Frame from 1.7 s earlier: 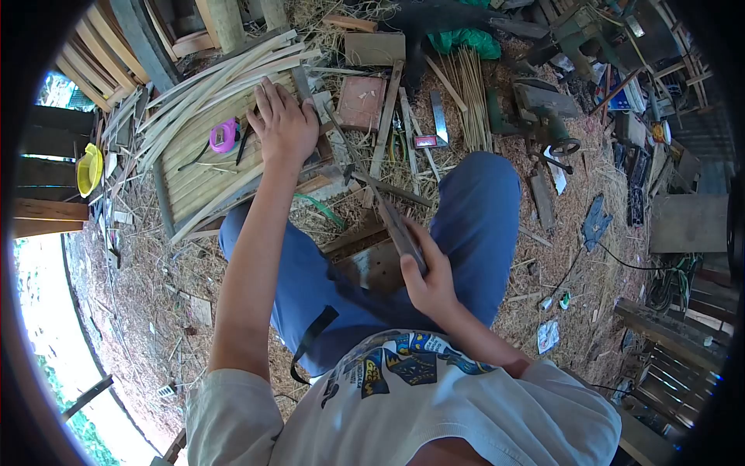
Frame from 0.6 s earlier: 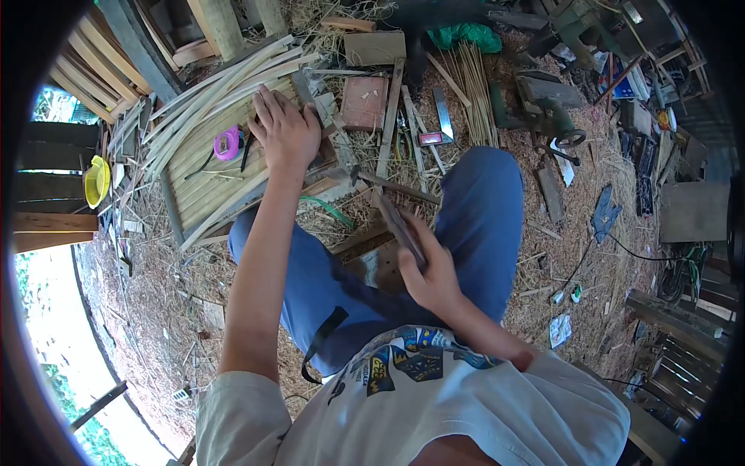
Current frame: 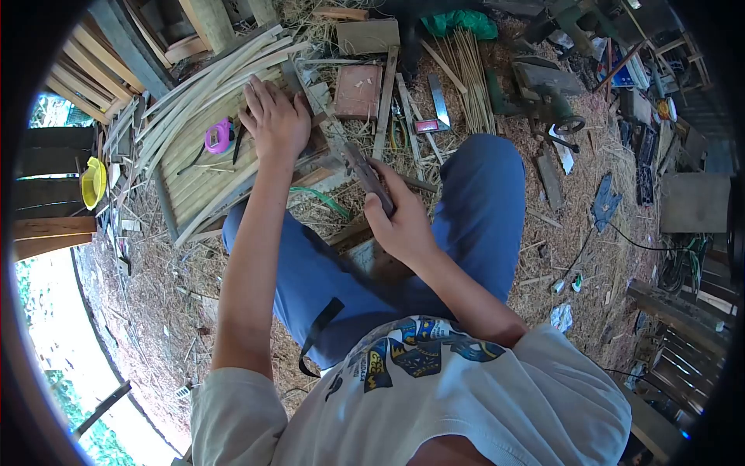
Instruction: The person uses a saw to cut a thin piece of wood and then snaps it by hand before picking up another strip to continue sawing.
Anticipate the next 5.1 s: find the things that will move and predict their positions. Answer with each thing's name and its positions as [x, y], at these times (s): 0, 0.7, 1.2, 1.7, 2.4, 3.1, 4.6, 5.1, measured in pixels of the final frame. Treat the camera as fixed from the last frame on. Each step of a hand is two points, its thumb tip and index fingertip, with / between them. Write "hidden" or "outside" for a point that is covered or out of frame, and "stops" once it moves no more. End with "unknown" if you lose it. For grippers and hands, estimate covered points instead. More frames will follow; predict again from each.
wooden-handled hand saw: [347, 147] [352, 150] [354, 155] [377, 183] [350, 164] [341, 139] [348, 150] [345, 148]
right hand: [375, 208]/[379, 171] [381, 210]/[382, 172] [382, 214]/[386, 177] [396, 235]/[400, 194] [378, 225]/[385, 184] [362, 202]/[370, 162] [374, 207]/[375, 171] [366, 206]/[373, 169]

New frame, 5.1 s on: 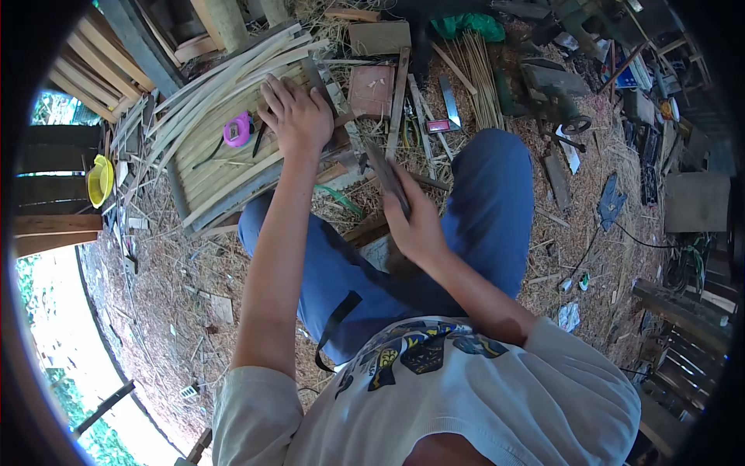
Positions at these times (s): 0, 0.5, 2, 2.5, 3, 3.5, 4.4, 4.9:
wooden-handled hand saw: [367, 142] [392, 181] [379, 162] [382, 167] [391, 179] [426, 188] [392, 164] [384, 160]
left hand: [314, 89]/[284, 76] [313, 90]/[283, 75] [317, 90]/[285, 75] [312, 90]/[281, 77] [316, 90]/[284, 76] [316, 90]/[300, 80] [334, 125]/[331, 119] [333, 124]/[332, 115]
right hand: [387, 198]/[394, 163] [408, 229]/[413, 193] [396, 218]/[402, 181] [401, 222]/[407, 185] [412, 231]/[416, 191] [442, 245]/[449, 209] [409, 213]/[415, 179] [405, 211]/[409, 177]

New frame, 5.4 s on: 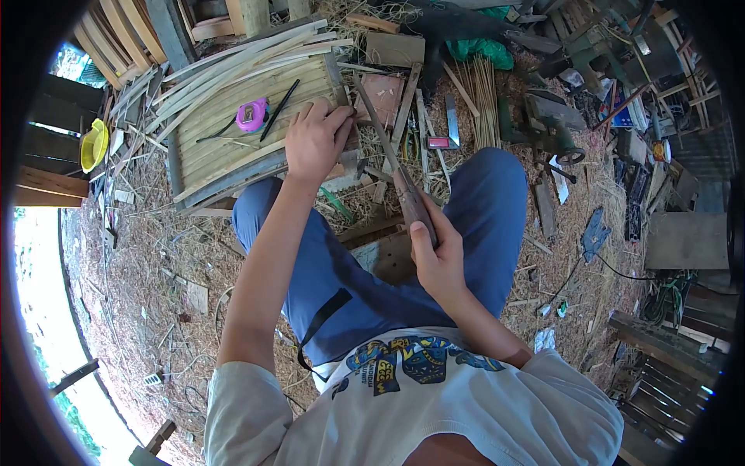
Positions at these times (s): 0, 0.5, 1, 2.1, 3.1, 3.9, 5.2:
wooden-handled hand saw: [397, 171] [394, 170] [395, 175] [396, 178] [399, 182] [413, 187] [401, 176]
right hand: [414, 224]/[416, 198] [408, 223]/[414, 197] [410, 227]/[417, 196] [412, 233]/[417, 203] [416, 236]/[422, 204] [429, 245]/[433, 213] [416, 224]/[421, 193]

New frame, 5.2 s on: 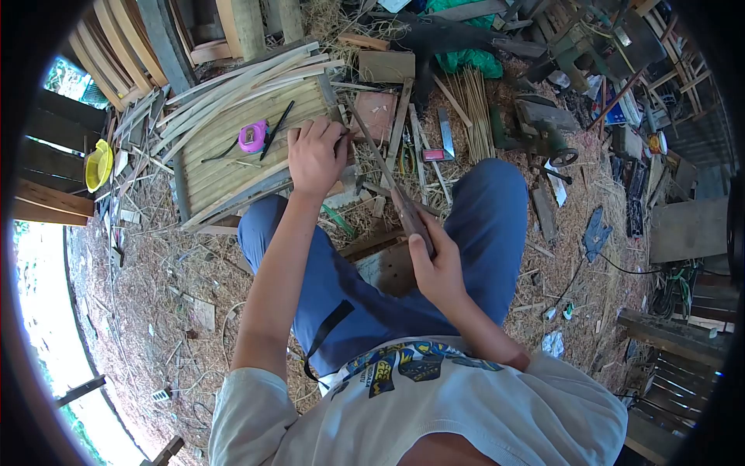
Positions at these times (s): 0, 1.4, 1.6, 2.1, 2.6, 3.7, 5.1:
wooden-handled hand saw: [393, 186] [399, 188] [390, 177] [404, 191] [391, 170] [388, 172] [396, 192]
left hand: [343, 136]/[338, 133] [345, 136]/[339, 135] [345, 137]/[339, 136] [345, 137]/[341, 134] [344, 136]/[339, 129] [323, 112]/[305, 99] unknown
right hand: [410, 231]/[414, 202] [420, 235]/[425, 206] [409, 221]/[413, 196] [424, 239]/[426, 213] [408, 214]/[411, 190] [405, 215]/[408, 187] [414, 240]/[415, 215]

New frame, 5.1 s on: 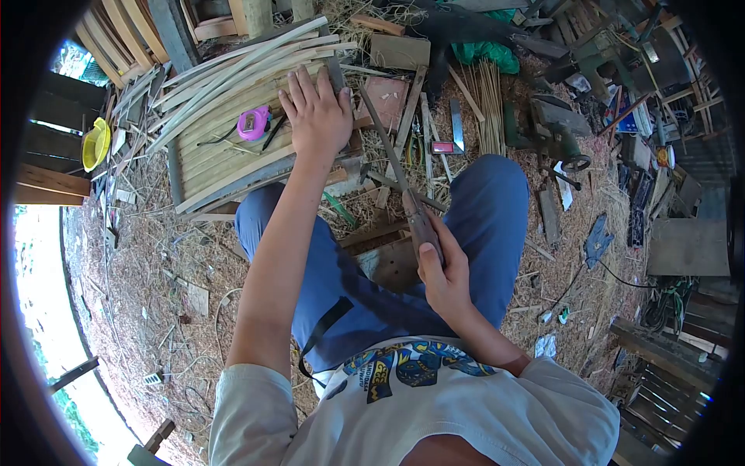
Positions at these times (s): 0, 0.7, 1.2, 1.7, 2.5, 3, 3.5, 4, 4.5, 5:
wooden-handled hand saw: [406, 191] [400, 176] [403, 184] [399, 176] [401, 187] [402, 184] [404, 186] [401, 179] [415, 196] [412, 187]
right hand: [423, 245]/[425, 216] [416, 230]/[419, 204] [418, 237]/[421, 210] [415, 232]/[419, 205] [418, 240]/[423, 209] [420, 237]/[425, 204] [421, 240]/[427, 205] [418, 234]/[423, 202] [433, 248]/[439, 213] [436, 238]/[437, 208]

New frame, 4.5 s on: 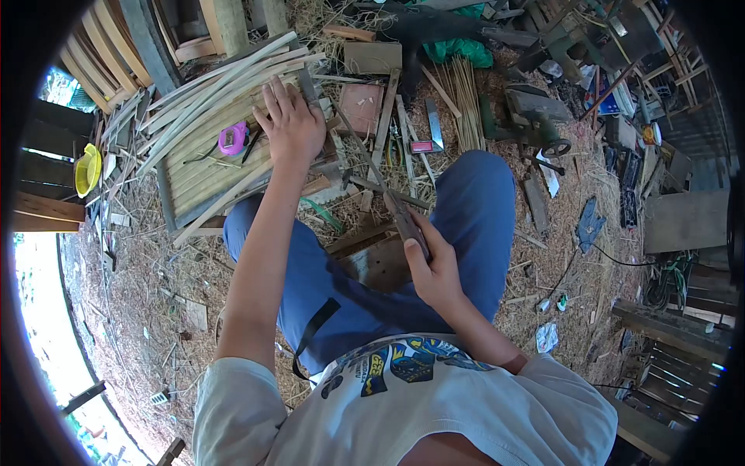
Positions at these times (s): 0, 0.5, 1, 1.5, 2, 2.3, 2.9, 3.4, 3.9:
wooden-handled hand saw: [387, 192] [384, 184] [382, 179] [370, 160] [393, 187] [381, 171] [370, 162] [372, 177] [375, 177]
right hand: [408, 240]/[412, 207] [410, 231]/[411, 202] [407, 224]/[408, 193] [394, 207]/[395, 178] [419, 229]/[418, 198] [410, 218]/[409, 188] [394, 209]/[396, 179] [391, 224]/[397, 191] [394, 224]/[398, 192]

